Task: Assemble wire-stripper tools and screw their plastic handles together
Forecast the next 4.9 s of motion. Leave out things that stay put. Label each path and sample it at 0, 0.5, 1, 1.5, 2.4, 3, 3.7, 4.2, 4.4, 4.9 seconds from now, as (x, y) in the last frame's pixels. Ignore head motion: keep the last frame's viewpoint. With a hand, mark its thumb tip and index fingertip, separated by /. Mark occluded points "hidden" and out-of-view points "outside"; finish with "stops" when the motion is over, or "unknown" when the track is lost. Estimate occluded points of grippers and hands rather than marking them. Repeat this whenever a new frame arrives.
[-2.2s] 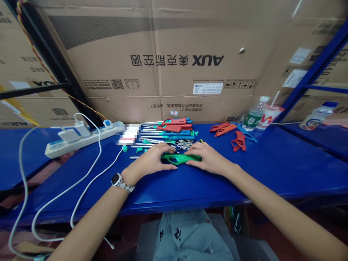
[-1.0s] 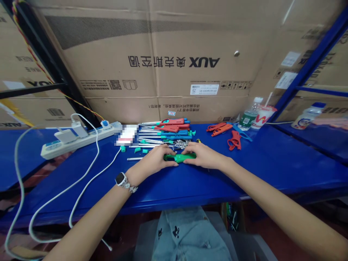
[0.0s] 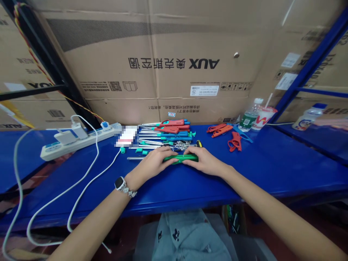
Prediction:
green-handled tool with metal tube: (174, 159) (175, 159) (173, 155) (173, 144) (128, 159) (147, 147) (138, 146) (145, 149) (147, 151) (149, 150)
small teal plastic collar: hidden hidden hidden hidden (142, 156) (142, 156) (148, 152) (171, 139) (182, 140) (190, 136)
left hand: (178, 160)/(180, 157) (179, 161)/(179, 159) (178, 158)/(177, 153) (171, 133)/(176, 141) (145, 152)/(144, 159) (155, 143)/(150, 151) (145, 142)/(143, 149) (152, 146)/(157, 140) (156, 149)/(161, 144) (155, 150)/(160, 145)
right hand: (183, 162)/(184, 159) (183, 163)/(185, 162) (182, 160)/(177, 160) (178, 154)/(180, 162) (164, 154)/(163, 152) (167, 155)/(165, 151) (148, 155)/(152, 153) (173, 142)/(175, 143) (183, 143)/(187, 140) (191, 133)/(192, 134)

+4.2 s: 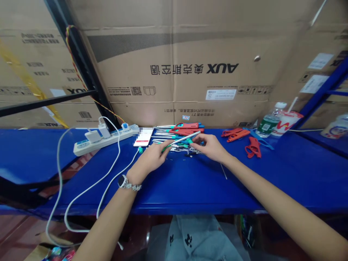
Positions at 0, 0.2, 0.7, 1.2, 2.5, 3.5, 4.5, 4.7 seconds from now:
green-handled tool with metal tube: (162, 150) (162, 152) (163, 151) (164, 152) (176, 155) (182, 145) (179, 169) (179, 169)
small teal plastic collar: (190, 141) (202, 142) (209, 139) (204, 140) hidden (180, 134) hidden hidden
black and yellow screwdriver: (222, 166) (222, 166) (222, 166) (222, 166) (222, 166) (222, 166) (218, 153) (219, 153)
left hand: (169, 148)/(173, 141) (174, 151)/(177, 145) (173, 151)/(176, 147) (173, 151)/(177, 148) (178, 157)/(182, 142) (184, 134)/(188, 142) (210, 150)/(199, 159) (218, 148)/(207, 156)
right hand: (189, 145)/(191, 145) (201, 146)/(203, 143) (209, 136)/(208, 137) (203, 136)/(204, 137) (179, 153)/(184, 154) (187, 161)/(188, 161) (215, 155)/(216, 149) (215, 156)/(215, 146)

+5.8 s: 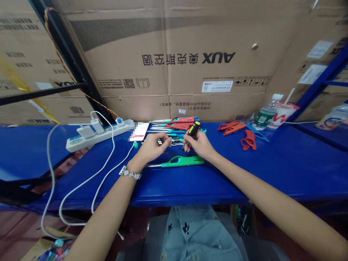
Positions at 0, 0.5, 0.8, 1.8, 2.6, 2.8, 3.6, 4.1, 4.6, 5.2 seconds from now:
black and yellow screwdriver: (191, 134) (208, 126) (206, 127) (205, 127) (211, 125) (208, 126) (200, 128) (197, 130) (194, 128) (195, 127)
left hand: (172, 138)/(169, 145) (187, 164)/(185, 158) (186, 153)/(184, 150) (185, 149)/(184, 153) (197, 156)/(193, 150) (197, 161)/(192, 152) (191, 158)/(187, 154) (191, 159)/(188, 155) (194, 128)/(187, 125) (199, 121)/(197, 119)
right hand: (181, 134)/(187, 136) (199, 122)/(201, 128) (197, 123)/(200, 128) (195, 125)/(198, 130) (197, 124)/(202, 126) (196, 126)/(200, 127) (189, 128)/(192, 127) (186, 132)/(188, 129) (184, 134)/(186, 134) (188, 135)/(187, 135)

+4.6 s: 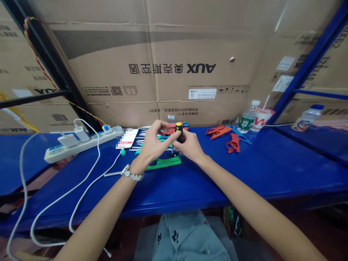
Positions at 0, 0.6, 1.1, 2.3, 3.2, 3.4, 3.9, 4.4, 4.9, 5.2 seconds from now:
left hand: (179, 134)/(172, 131) (182, 128)/(182, 125) (182, 121)/(188, 127) (183, 121)/(183, 125) (184, 123)/(191, 126) (188, 125)/(185, 123) (176, 160)/(176, 155) (178, 163)/(178, 159) stops
right hand: (171, 140)/(173, 140) (173, 142)/(173, 141) (175, 143)/(176, 143) (170, 145)/(177, 145) (174, 143)/(176, 144) (172, 144)/(176, 144) (176, 140)/(174, 144) (171, 143)/(176, 141) (168, 146)/(176, 144) (178, 135)/(182, 138)

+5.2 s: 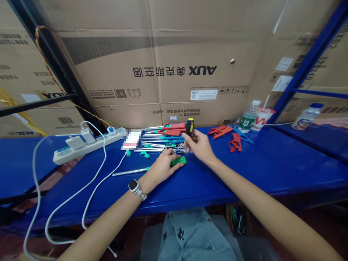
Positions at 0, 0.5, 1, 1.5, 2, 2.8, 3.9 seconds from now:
green-handled tool with metal tube: (163, 165) (167, 165) (170, 166) (177, 142) (169, 120) (169, 124) (169, 124)
small teal plastic collar: (148, 169) hidden hidden hidden hidden (164, 125) (164, 125)
black and yellow screwdriver: (189, 132) (204, 149) (197, 150) (198, 154) stops
red plastic handle shell: (234, 146) (234, 146) (234, 146) (234, 146) (234, 146) (234, 146) (213, 138)
red plastic handle shell: (237, 138) (237, 138) (237, 138) (237, 138) (237, 138) hidden (216, 134)
left hand: (184, 164)/(182, 159) (178, 168)/(175, 158) (177, 169)/(177, 163) (182, 146)/(184, 141) (162, 122)/(166, 122) (196, 124)/(197, 124) (212, 142)/(211, 138)
right hand: (182, 135)/(185, 138) (200, 148)/(206, 153) (195, 146)/(198, 150) (185, 147)/(183, 142) (181, 121)/(180, 119) (213, 129)/(208, 128) (223, 141)/(217, 135)

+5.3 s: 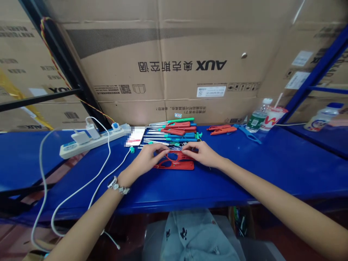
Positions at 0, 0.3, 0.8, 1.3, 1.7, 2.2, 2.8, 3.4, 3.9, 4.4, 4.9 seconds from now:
red plastic handle shell: (176, 165) (176, 165) (179, 170) (177, 158) stops
red plastic handle shell: (179, 155) (178, 154) (176, 158) (183, 140) (176, 131) stops
clear inner component with thin wires: hidden hidden hidden hidden (187, 150) (181, 148) (181, 147) (181, 145) (181, 145) (181, 141) (182, 142)
left hand: (169, 151)/(171, 153) (168, 148)/(167, 148) (168, 173)/(166, 174) (170, 140)/(168, 141) (167, 137)/(169, 137) (161, 150)/(164, 150) (165, 143)/(167, 143) (166, 142)/(166, 142) (164, 143)/(164, 144) (168, 139)/(169, 138) (167, 139)/(166, 139)
right hand: (183, 151)/(182, 154) (185, 149)/(181, 150) (180, 155)/(178, 155) (181, 144)/(180, 141) (182, 130)/(182, 129) (184, 150)/(183, 149) (181, 153)/(183, 150) (180, 147)/(181, 146) (182, 145)/(183, 146) (183, 140)/(182, 142) (184, 145)/(184, 146)

